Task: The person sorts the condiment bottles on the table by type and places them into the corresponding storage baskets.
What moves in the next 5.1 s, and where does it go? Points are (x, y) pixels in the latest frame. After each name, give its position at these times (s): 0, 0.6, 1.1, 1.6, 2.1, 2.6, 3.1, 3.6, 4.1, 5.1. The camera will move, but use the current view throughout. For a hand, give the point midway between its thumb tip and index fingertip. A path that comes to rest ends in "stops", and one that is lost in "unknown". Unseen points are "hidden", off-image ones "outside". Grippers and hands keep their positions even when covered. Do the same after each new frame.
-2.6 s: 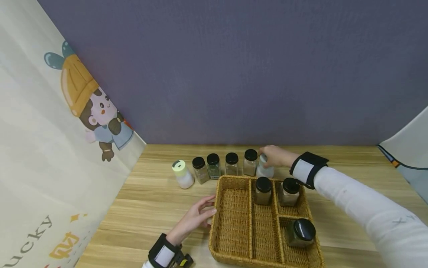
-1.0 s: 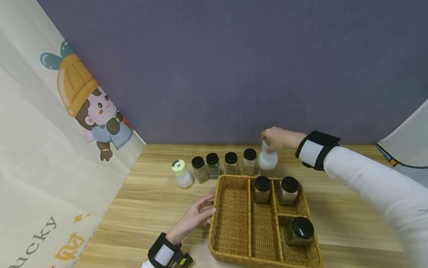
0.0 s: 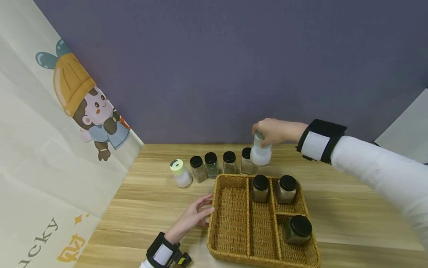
white shaker with light blue lid: (261, 150) (245, 169) (235, 183) (229, 189) (231, 192) (232, 194) (232, 197) stops
right hand: (259, 142) (242, 164) (230, 178) (224, 186) (225, 188) (227, 192) (227, 194) stops

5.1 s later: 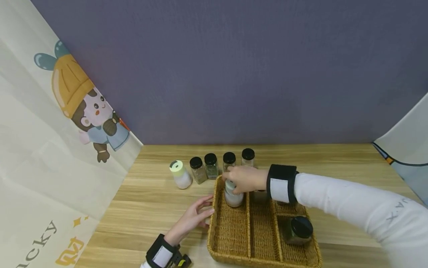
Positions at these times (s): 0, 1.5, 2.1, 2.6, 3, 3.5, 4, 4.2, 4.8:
black-lidded jar of beige powder: (248, 159) (248, 159) (248, 159) (243, 170) (244, 170) (251, 162) (249, 166) (243, 171) (248, 161)
right hand: (229, 188) (246, 155) (247, 156) (245, 161) (245, 161) (246, 158) (247, 160) (246, 161) (252, 152)

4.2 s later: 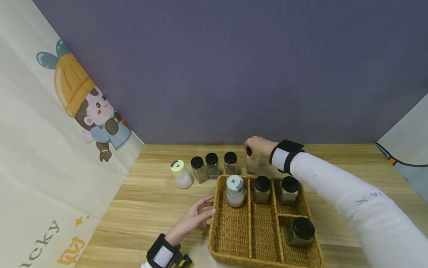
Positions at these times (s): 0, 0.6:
black-lidded jar of beige powder: (252, 159) (257, 150)
right hand: (250, 155) (255, 146)

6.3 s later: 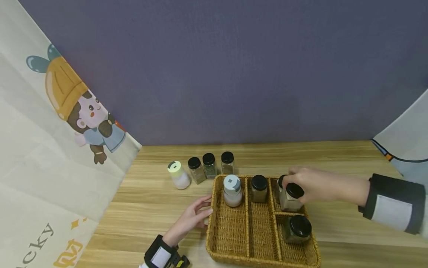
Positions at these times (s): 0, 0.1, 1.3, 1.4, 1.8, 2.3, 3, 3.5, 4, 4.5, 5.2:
right hand: (294, 197) (293, 198) (290, 205) (290, 206) (290, 204) (290, 206) (288, 206) (288, 205) (291, 201) (296, 194) (308, 188)

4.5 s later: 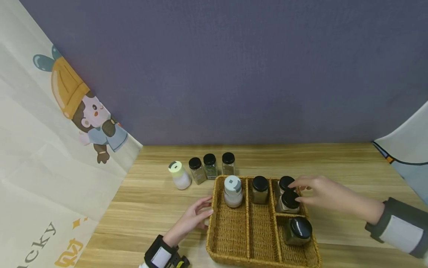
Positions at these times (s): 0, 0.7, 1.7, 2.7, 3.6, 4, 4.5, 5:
left hand: (213, 206) (213, 206) (214, 206) (213, 206) (214, 206) (213, 206) (210, 200) (199, 184)
right hand: (296, 196) (308, 190) (316, 199) (311, 209) stops

